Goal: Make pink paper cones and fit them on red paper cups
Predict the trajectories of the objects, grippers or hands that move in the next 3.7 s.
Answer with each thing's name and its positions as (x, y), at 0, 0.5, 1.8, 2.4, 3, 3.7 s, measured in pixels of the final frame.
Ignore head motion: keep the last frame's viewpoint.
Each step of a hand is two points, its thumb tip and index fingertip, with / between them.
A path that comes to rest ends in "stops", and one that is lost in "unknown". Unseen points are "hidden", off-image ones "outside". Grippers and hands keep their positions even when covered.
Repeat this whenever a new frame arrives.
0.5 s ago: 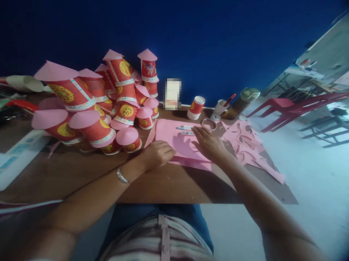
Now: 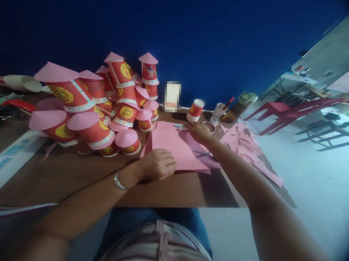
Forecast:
stack of pink paper sheets: (181, 147) (180, 147) (188, 152) (185, 145) stops
black-handled scissors: (206, 154) (206, 154) (207, 151) (206, 169) (204, 168) (202, 167)
left hand: (176, 168)/(173, 169) (176, 170)/(176, 170) (179, 171)/(178, 173) (172, 159)/(175, 153) (146, 159)/(148, 163) (153, 160)/(156, 164)
right hand: (191, 128)/(184, 125) (185, 142)/(182, 135) (200, 147)/(199, 148) (196, 166)/(194, 167) unknown

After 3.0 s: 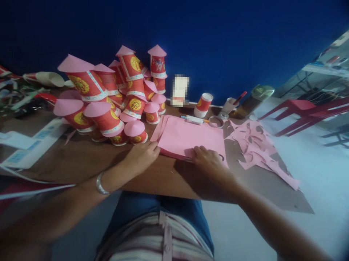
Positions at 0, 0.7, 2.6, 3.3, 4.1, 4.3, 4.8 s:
stack of pink paper sheets: (191, 140) (191, 139) (190, 147) stops
black-handled scissors: (208, 159) (207, 159) hidden (204, 169) (212, 168) (210, 164) (211, 164)
left hand: (152, 150)/(154, 153) (158, 151)/(161, 154) (151, 154)/(149, 149) (154, 159)/(161, 155) (166, 150)/(169, 145) (167, 136)/(171, 133) (206, 143)/(206, 146)

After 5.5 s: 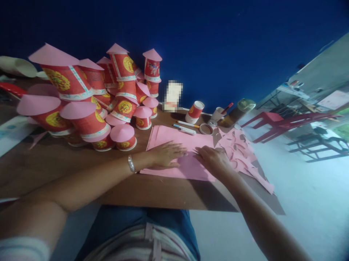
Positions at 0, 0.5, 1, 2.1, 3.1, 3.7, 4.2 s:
left hand: (179, 166)/(187, 154) (180, 148)/(185, 138) (180, 118)/(204, 132) (186, 156)/(190, 142) (178, 167)/(182, 150) stops
right hand: (195, 155)/(196, 151) (184, 155)/(178, 148) (179, 155)/(166, 151) (209, 144)/(206, 140) (204, 131)/(203, 130) (206, 132)/(204, 133) (205, 132)/(202, 130)

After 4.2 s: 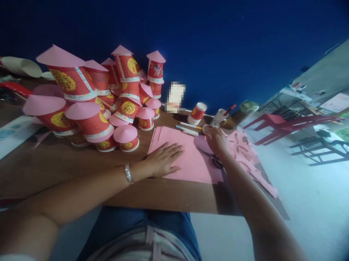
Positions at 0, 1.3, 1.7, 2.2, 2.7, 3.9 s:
brown tape ring: (208, 130) (207, 130) (205, 126) (167, 158) stops
left hand: (180, 169)/(184, 151) (180, 168)/(184, 151) (178, 152)/(182, 144) (167, 135)/(167, 134) (168, 139)/(168, 136) (167, 148)/(171, 147)
right hand: (207, 134)/(204, 131) (209, 134)/(206, 135) (205, 134)/(202, 134) (175, 165)/(172, 167) (173, 167)/(168, 167) (183, 150)/(180, 150)

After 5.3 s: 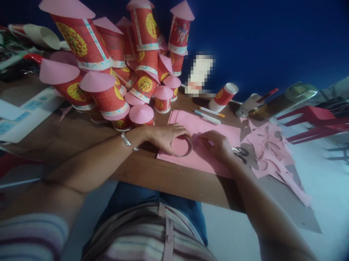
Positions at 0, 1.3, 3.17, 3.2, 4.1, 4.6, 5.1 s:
short white glue stick: (210, 120) (210, 120) (210, 120) (210, 120) (213, 118) (216, 115) (218, 116)
left hand: (176, 154)/(190, 141) (179, 155)/(193, 138) (177, 155)/(182, 142) (177, 155)/(182, 141) (177, 154)/(184, 142) stops
right hand: (201, 138)/(197, 138) (202, 137)/(198, 136) (222, 115)/(219, 115) (222, 115)/(219, 115) (217, 119)/(216, 118) (221, 116)/(218, 117) (221, 113)/(220, 115)

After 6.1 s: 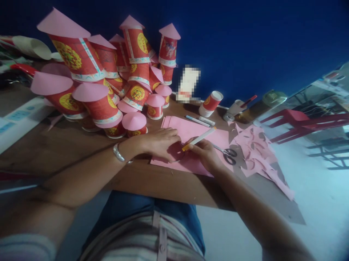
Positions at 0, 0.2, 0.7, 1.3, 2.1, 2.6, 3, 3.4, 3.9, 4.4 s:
white pen with orange ends: (198, 138) (196, 141) (196, 139) (197, 140) (203, 133) (205, 132) (228, 127) (218, 130) (207, 134) (207, 135)
orange pen cap: (186, 147) (184, 149) (184, 148) (184, 148) (189, 134) (190, 133) (182, 134) (192, 137) stops
left hand: (173, 160)/(177, 148) (172, 160)/(178, 147) (171, 160)/(178, 146) (178, 152)/(182, 141) (189, 134)/(187, 133) (190, 134)/(189, 134) (186, 134)/(182, 134) (181, 129)/(186, 124) (175, 159)/(173, 141) (174, 161)/(168, 146)
right hand: (188, 145)/(187, 144) (186, 147)/(184, 146) (184, 147)/(184, 147) (185, 147)/(184, 146) (206, 129)/(202, 131) (209, 128)/(204, 131) (231, 122)/(228, 129) (218, 127)/(216, 128) (207, 132)/(204, 133) (206, 133)/(203, 134)

